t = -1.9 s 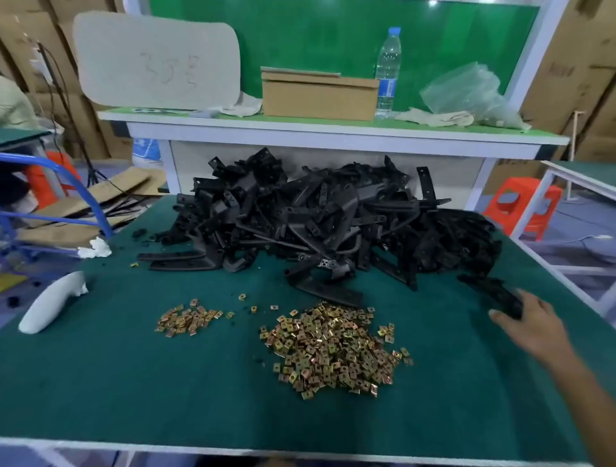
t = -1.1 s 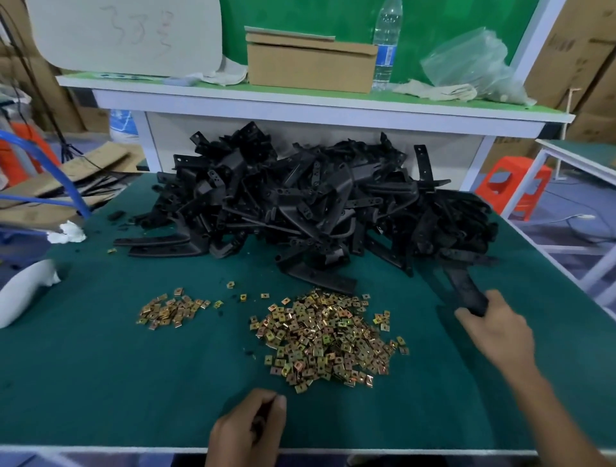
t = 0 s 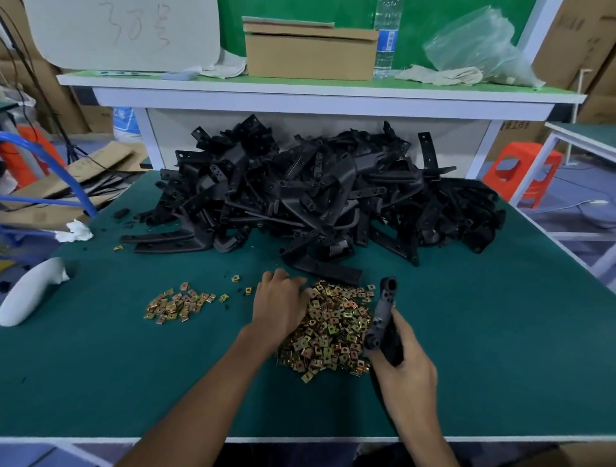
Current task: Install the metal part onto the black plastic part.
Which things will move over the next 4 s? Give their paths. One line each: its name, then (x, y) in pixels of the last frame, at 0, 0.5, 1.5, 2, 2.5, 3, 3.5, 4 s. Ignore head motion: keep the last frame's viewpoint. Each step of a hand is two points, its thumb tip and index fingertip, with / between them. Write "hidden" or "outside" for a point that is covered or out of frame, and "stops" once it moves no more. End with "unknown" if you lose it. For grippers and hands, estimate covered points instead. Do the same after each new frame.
black plastic bracket: (386, 325) (364, 317) (361, 320) (369, 315) (371, 314) (377, 311) (384, 309) (375, 312)
brass metal clip: hidden hidden (328, 322) hidden hidden hidden (353, 310) (347, 317)
left hand: (307, 286)/(302, 284) (314, 282)/(314, 283) (330, 325)/(335, 315) (351, 327)/(337, 305) (354, 321)/(331, 308) (351, 312)/(346, 313) (324, 301)/(320, 301) (333, 285)/(343, 288)
right hand: (363, 344)/(387, 308) (356, 333)/(372, 300) (357, 335)/(369, 309) (363, 336)/(384, 312) (367, 335)/(386, 312) (373, 331)/(391, 309) (377, 328)/(395, 306) (367, 333)/(387, 309)

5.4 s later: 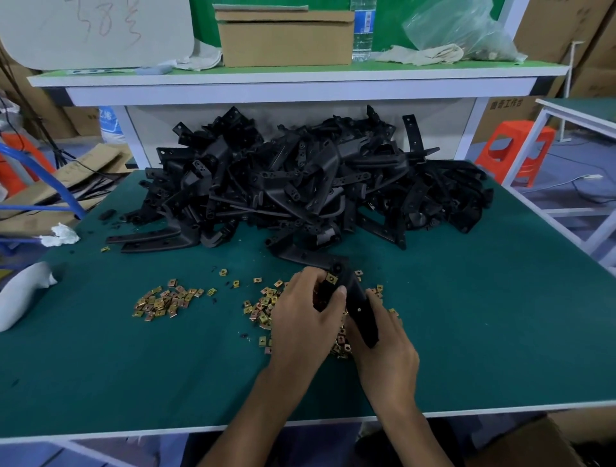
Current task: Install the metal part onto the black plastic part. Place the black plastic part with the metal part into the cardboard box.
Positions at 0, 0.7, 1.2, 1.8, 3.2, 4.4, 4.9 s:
black plastic bracket: (354, 299) outside hidden hidden hidden hidden hidden
black plastic bracket: (306, 255) (306, 255) (306, 255) (307, 245) (338, 330) stops
brass metal clip: (331, 278) outside hidden hidden hidden hidden hidden
brass metal clip: hidden hidden hidden hidden (305, 296) (318, 309) (316, 311)
left hand: (341, 288)/(331, 287) (478, 375)/(490, 333) (355, 337)/(362, 321) (283, 312)/(291, 301) (302, 300)/(315, 286) (306, 285)/(317, 284) (308, 276)/(311, 277)
right hand: (346, 321)/(367, 291) outside (472, 362)/(472, 341) (313, 255)/(322, 250) (338, 353)/(353, 325) stops

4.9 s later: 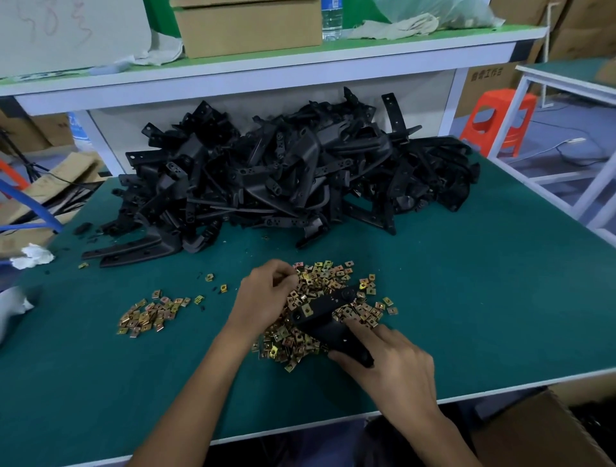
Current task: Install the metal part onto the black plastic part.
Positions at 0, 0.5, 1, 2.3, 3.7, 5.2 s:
black plastic bracket: (331, 327) (325, 336) (327, 339) (330, 340) (329, 344) (326, 347)
brass metal clip: (307, 310) (300, 320) (299, 322) (298, 319) (294, 326) (290, 330)
brass metal clip: hidden hidden (318, 294) (305, 283) (314, 291) (322, 303)
left hand: (296, 273)/(299, 274) (314, 285)/(323, 279) (318, 296)/(330, 285) (299, 277)/(316, 274) (316, 298)/(321, 285) (324, 317)/(329, 300)
right hand: (334, 354)/(346, 325) (331, 358)/(342, 330) (329, 362)/(342, 330) (329, 358)/(341, 328) (329, 360)/(339, 329) (328, 364)/(335, 335)

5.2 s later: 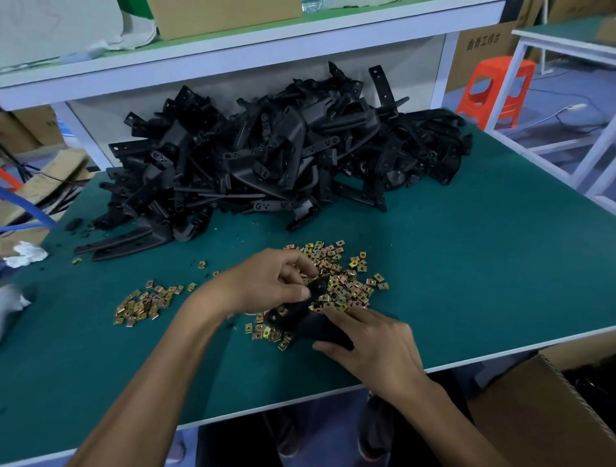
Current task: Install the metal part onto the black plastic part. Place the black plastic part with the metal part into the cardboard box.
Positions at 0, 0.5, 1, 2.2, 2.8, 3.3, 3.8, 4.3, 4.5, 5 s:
black plastic bracket: (312, 323) (412, 315) hidden hidden hidden hidden hidden hidden hidden hidden
black plastic bracket: hidden hidden hidden (419, 207) (397, 251) (348, 271) (334, 278) stops
brass metal clip: (281, 310) (397, 279) hidden hidden hidden hidden hidden hidden hidden hidden
brass metal clip: (310, 281) (433, 284) hidden hidden hidden hidden hidden hidden hidden hidden
brass metal clip: hidden hidden hidden hidden hidden hidden hidden (291, 280) (295, 286) (307, 290)
right hand: (319, 340)/(327, 312) (417, 353)/(437, 323) (574, 383)/(601, 358) (422, 237)/(415, 218) (388, 272)/(390, 283) (345, 293)/(360, 281) (331, 304)/(351, 283) (335, 305)/(355, 283) (334, 305)/(354, 282) (335, 303)/(350, 285)

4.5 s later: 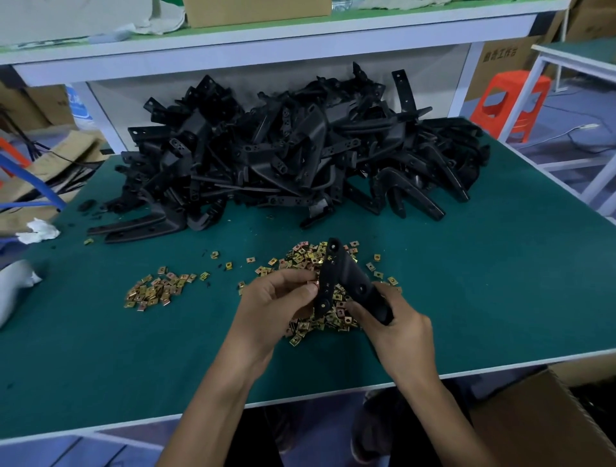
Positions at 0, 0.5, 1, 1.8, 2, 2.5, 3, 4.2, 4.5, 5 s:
black plastic bracket: (352, 279) (352, 281) (397, 267) (359, 280) (358, 280) (351, 281) (352, 281) hidden hidden hidden
black plastic bracket: (407, 187) (407, 187) (407, 187) (407, 187) (407, 187) (407, 187) (407, 187) (407, 187) (407, 187) (387, 187)
brass metal clip: (314, 283) (325, 288) (380, 257) hidden hidden hidden hidden hidden hidden hidden
left hand: (313, 289)/(317, 280) (325, 287)/(329, 274) (355, 272)/(351, 278) (318, 258)/(327, 244) (315, 247)/(328, 249) (317, 252)/(330, 259) (321, 255)/(332, 272) (410, 290)/(406, 288) (354, 294)/(360, 293) (293, 297)/(301, 298)
right hand: (351, 305)/(370, 284) (351, 303)/(364, 286) (386, 286)/(393, 280) (354, 303)/(372, 285) (355, 303)/(372, 283) (349, 302)/(367, 282) (350, 305)/(368, 284) outside (441, 271)/(443, 263) (361, 210)/(365, 206)

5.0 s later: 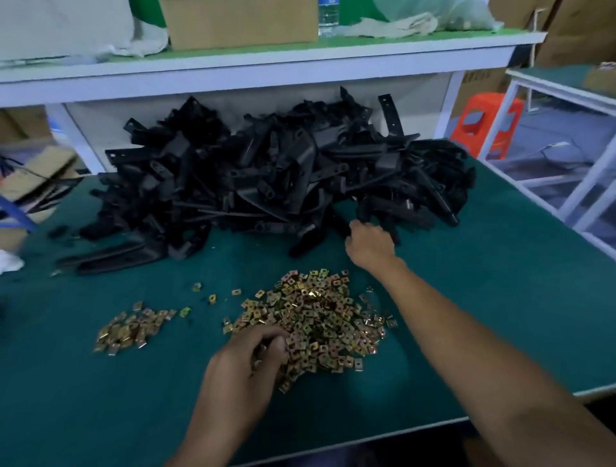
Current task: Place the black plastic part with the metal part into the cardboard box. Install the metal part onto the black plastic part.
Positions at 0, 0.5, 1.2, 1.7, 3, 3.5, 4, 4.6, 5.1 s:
black plastic bracket: (377, 212) (426, 258) (418, 318) (358, 323) (353, 335) (350, 334) (335, 340) (353, 318) (360, 315)
brass metal clip: hidden hidden hidden (311, 304) (313, 324) (313, 333) (313, 357) (321, 335) (327, 318)
left hand: (283, 341)/(291, 344) (325, 293)/(330, 292) (372, 291)/(365, 297) (302, 310)/(313, 306) (309, 331)/(317, 322) (309, 338)/(312, 329) (310, 360)/(302, 326) (335, 326)/(310, 333) (257, 283)/(259, 291)
right hand: (351, 236)/(355, 231) (430, 299)/(431, 261) (399, 333)/(416, 317) (360, 354)/(362, 321) (357, 358)/(357, 331) (350, 354)/(354, 336) (341, 365)/(339, 338) (355, 351)/(369, 331) (362, 352)/(372, 332)

